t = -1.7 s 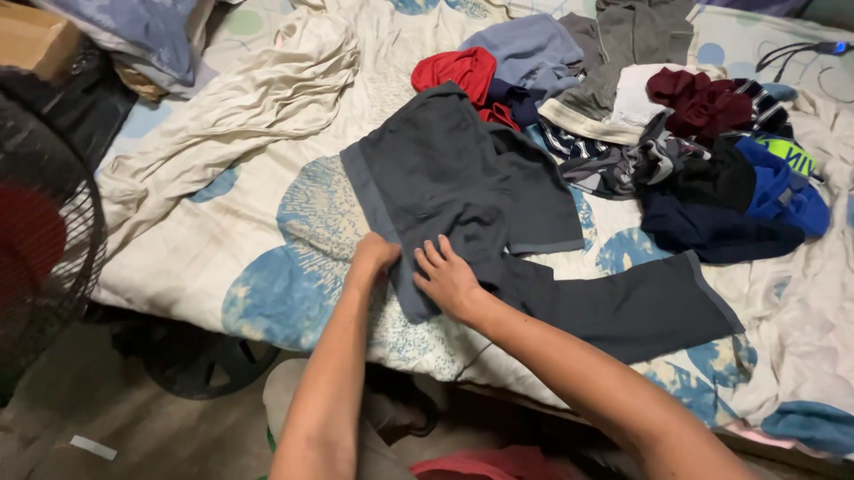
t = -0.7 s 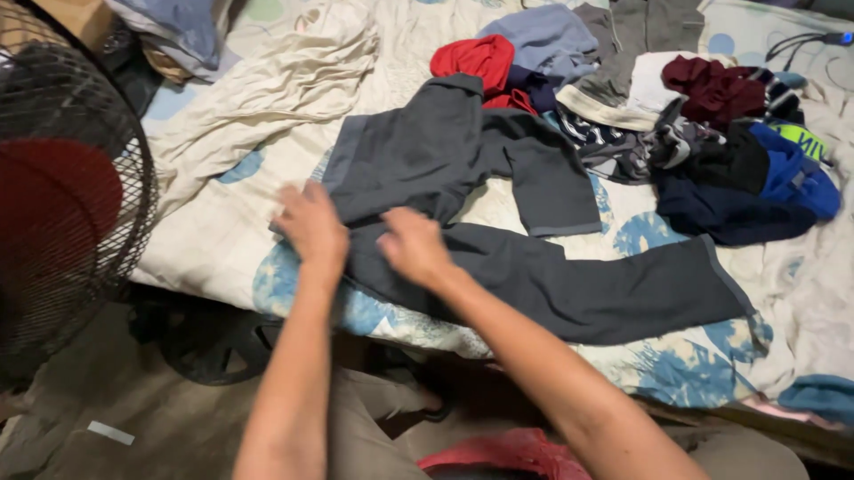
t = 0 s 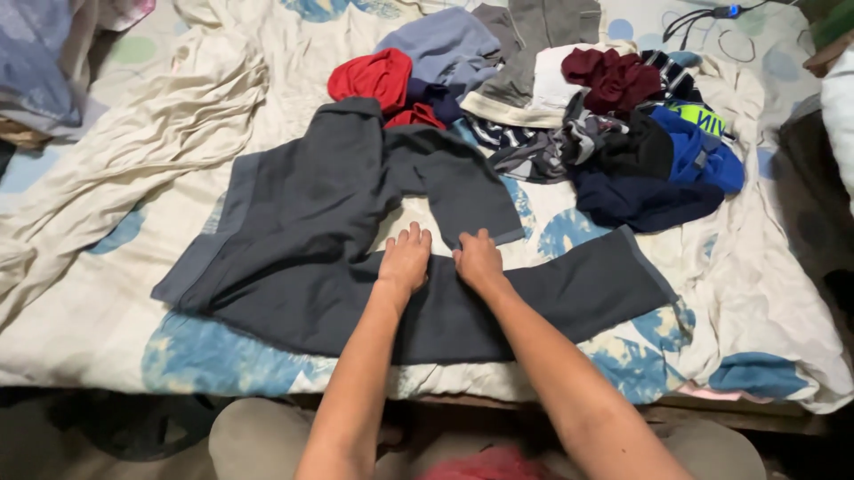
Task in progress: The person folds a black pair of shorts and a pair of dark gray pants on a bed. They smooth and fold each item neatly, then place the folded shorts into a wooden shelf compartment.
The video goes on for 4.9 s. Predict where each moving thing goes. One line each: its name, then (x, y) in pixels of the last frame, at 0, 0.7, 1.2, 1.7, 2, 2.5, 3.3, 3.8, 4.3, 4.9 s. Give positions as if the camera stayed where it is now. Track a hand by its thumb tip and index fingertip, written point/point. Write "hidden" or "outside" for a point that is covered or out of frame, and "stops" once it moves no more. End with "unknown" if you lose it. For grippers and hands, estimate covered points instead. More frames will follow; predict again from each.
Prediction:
dark gray pants: (360, 220) (356, 226) (366, 221) (389, 198) (416, 193) (414, 205) (376, 270) (385, 272) (402, 274) (413, 274)
left hand: (419, 279)/(423, 232) (410, 199)/(405, 201) (417, 204)/(411, 197) (447, 191)/(446, 181) (509, 194)/(507, 193) (515, 240)/(512, 227) (455, 267)/(454, 251) (473, 286)/(477, 256) (563, 314)/(552, 286) (583, 312)/(569, 280)
right hand: (455, 255)/(462, 244) (633, 167)/(636, 172) (630, 172)/(635, 171) (644, 171)/(649, 167) (687, 170)/(693, 169) (561, 206)/(559, 193) (519, 236)/(526, 220) (546, 272)/(547, 266) (607, 277)/(641, 260) (639, 290)/(665, 291)

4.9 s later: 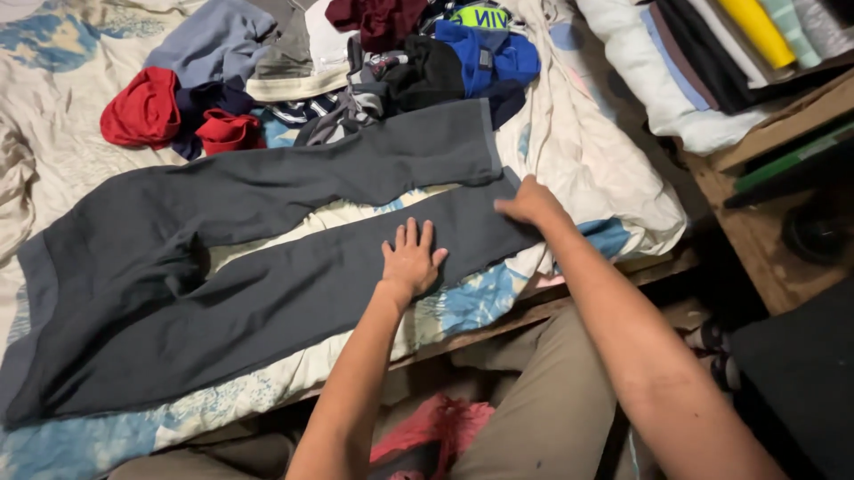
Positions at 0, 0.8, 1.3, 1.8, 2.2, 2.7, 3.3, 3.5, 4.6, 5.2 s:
dark gray pants: (267, 287) (278, 279) (285, 277) (256, 284) (271, 278) (274, 272) (282, 286) (291, 282) (274, 281) (262, 277)
left hand: (443, 249)/(426, 224) (279, 308)/(262, 283) (228, 360)/(212, 324) (92, 357)/(88, 337) (132, 369)/(135, 343) (240, 339)/(240, 311) (286, 237)/(273, 223) (286, 215)/(274, 208) (225, 201)/(230, 191) (118, 247)/(122, 246)
right hand: (496, 203)/(527, 192) (297, 328)/(302, 287) (237, 353)/(210, 326) (209, 350)/(193, 337) (223, 352)/(209, 349) (200, 335)/(191, 329) (290, 209)/(300, 215) (291, 193)/(301, 197) (273, 208)/(258, 180) (279, 245)/(264, 230)

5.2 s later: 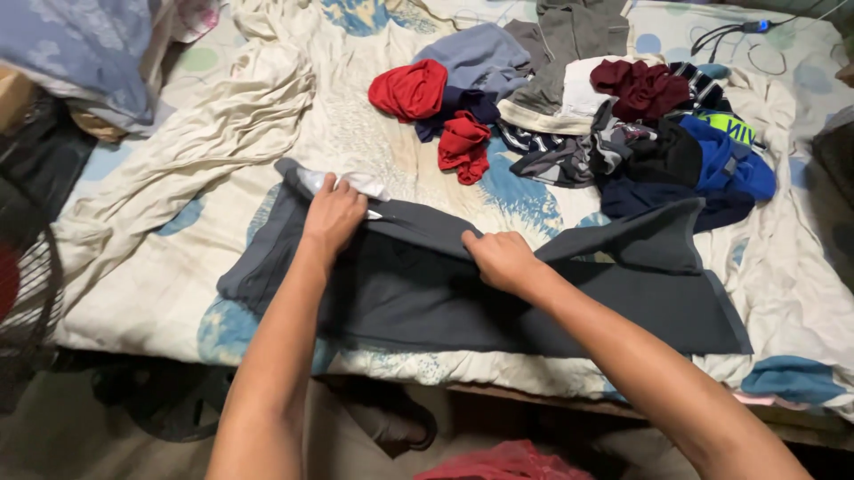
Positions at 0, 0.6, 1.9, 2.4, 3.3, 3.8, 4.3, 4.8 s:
dark gray pants: (454, 280) (478, 288) (475, 289) (481, 286) (486, 295) (480, 281) (466, 289) (457, 292)
left hand: (356, 201)/(357, 201) (347, 264)/(365, 253) (339, 221)/(333, 227) (312, 225)/(285, 225) (322, 244)/(308, 240) (297, 205)/(280, 194) (453, 282)/(442, 251) (489, 342)/(500, 322)
right hand: (484, 260)/(475, 241) (443, 317)/(434, 283) (379, 260)/(387, 249) (404, 238)/(416, 221) (402, 256)/(415, 246) (405, 228)/(413, 200) (485, 282)/(499, 256) (584, 291)/(618, 302)

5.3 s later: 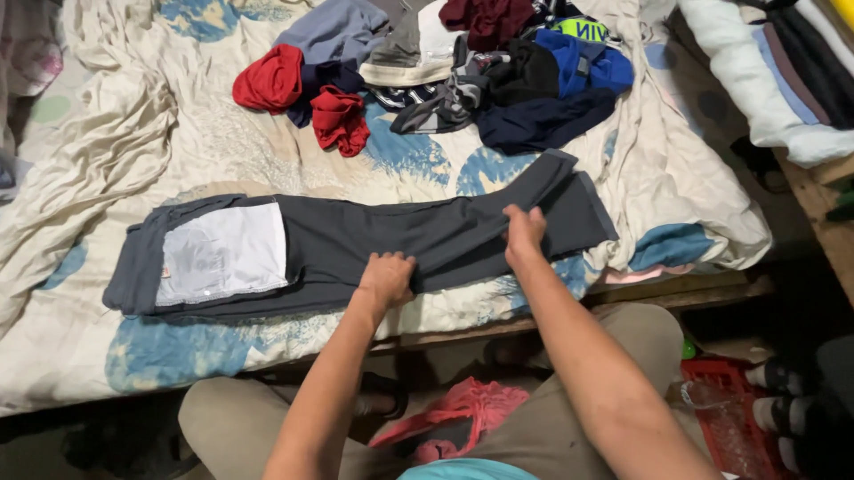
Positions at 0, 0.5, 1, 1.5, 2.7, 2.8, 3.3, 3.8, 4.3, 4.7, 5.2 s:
left hand: (408, 293)/(408, 264) (400, 293)/(404, 242) (443, 289)/(439, 244) (507, 262)/(484, 236) (495, 247)/(478, 227) (492, 247)/(475, 227) (403, 276)/(400, 248) (306, 278)/(302, 272) (265, 270)/(257, 244) (262, 278)/(261, 260) (220, 276)/(218, 271)
right hand: (504, 207)/(517, 207) (553, 189)/(568, 192) (572, 197)/(601, 214) (586, 194)/(599, 198) (533, 186)/(535, 171) (512, 182)/(510, 170) (440, 239)/(452, 219) (357, 285)/(340, 263) (365, 291)/(360, 277) (353, 291)/(347, 280) (317, 295)/(311, 286)

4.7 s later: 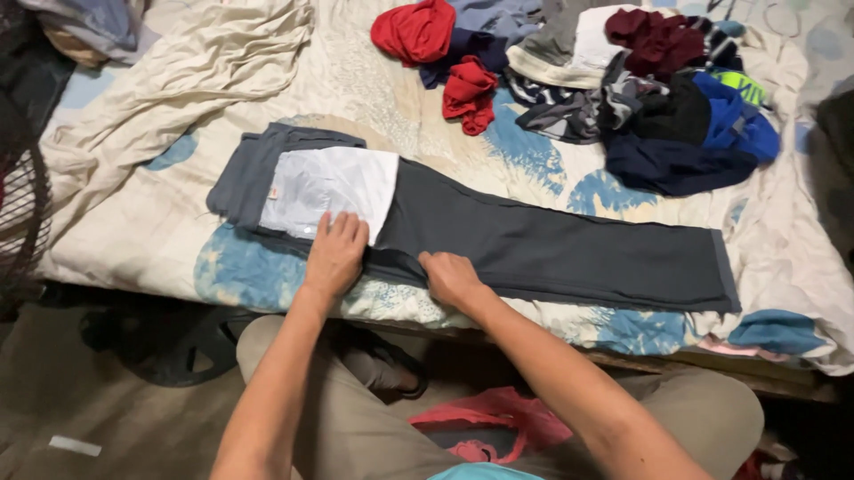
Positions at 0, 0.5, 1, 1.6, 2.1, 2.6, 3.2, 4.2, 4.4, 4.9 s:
dark gray pants: (467, 236) (470, 237) (467, 239) (467, 236) (448, 247) (449, 250) (453, 246) (447, 247) (447, 245) (433, 247)
left hand: (358, 239)/(363, 220) (313, 221)/(313, 215) (287, 217)/(283, 222) (410, 241)/(401, 221) (494, 281)/(477, 254) (534, 289)/(531, 264) (585, 263)/(557, 253) (583, 262)/(571, 261) (565, 270)/(555, 262) (534, 259)/(523, 261)
right hand: (432, 279)/(429, 266) (402, 273)/(398, 262) (384, 270)/(368, 257) (418, 288)/(417, 281) (521, 301)/(516, 291) (678, 285)/(712, 282) (627, 270)/(632, 267) (601, 263)/(626, 229) (583, 275)/(598, 248) (649, 283)/(679, 272)

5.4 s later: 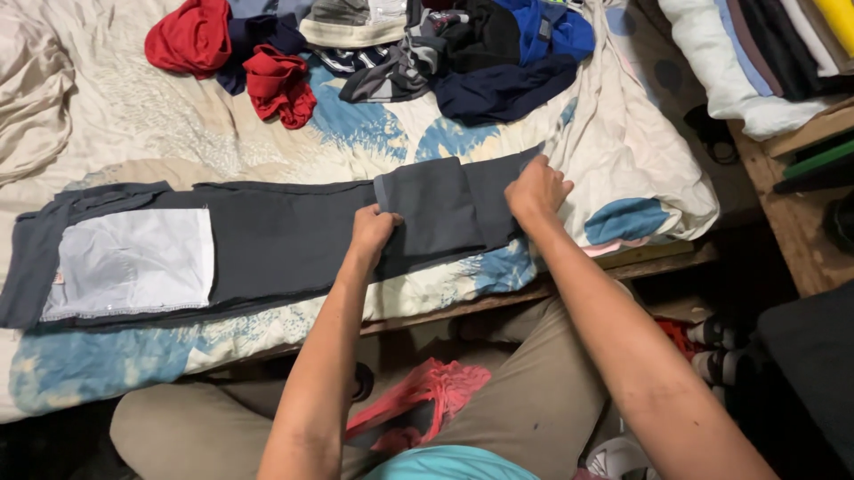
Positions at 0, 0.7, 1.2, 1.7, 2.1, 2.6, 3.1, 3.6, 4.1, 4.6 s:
dark gray pants: (291, 243) (251, 240) (247, 245) (241, 249) (223, 244) (226, 245) (312, 225) (313, 230) (299, 228) (291, 230)
left hand: (401, 218)/(398, 214) (374, 212)/(372, 209) (307, 223)/(290, 216) (251, 245)/(243, 243) (182, 259)/(175, 258) (182, 263)/(167, 255) (272, 247)/(269, 242) (246, 231)/(240, 235) (206, 236)/(201, 244) (305, 223)/(281, 199)
right hand: (523, 181)/(536, 168) (384, 218)/(379, 211) (318, 260)/(310, 237) (329, 281)/(315, 247) (353, 263)/(332, 230) (364, 225)/(392, 213) (437, 195)/(456, 183) (389, 227)/(403, 201) (365, 229)/(377, 202) (314, 228)/(315, 198)

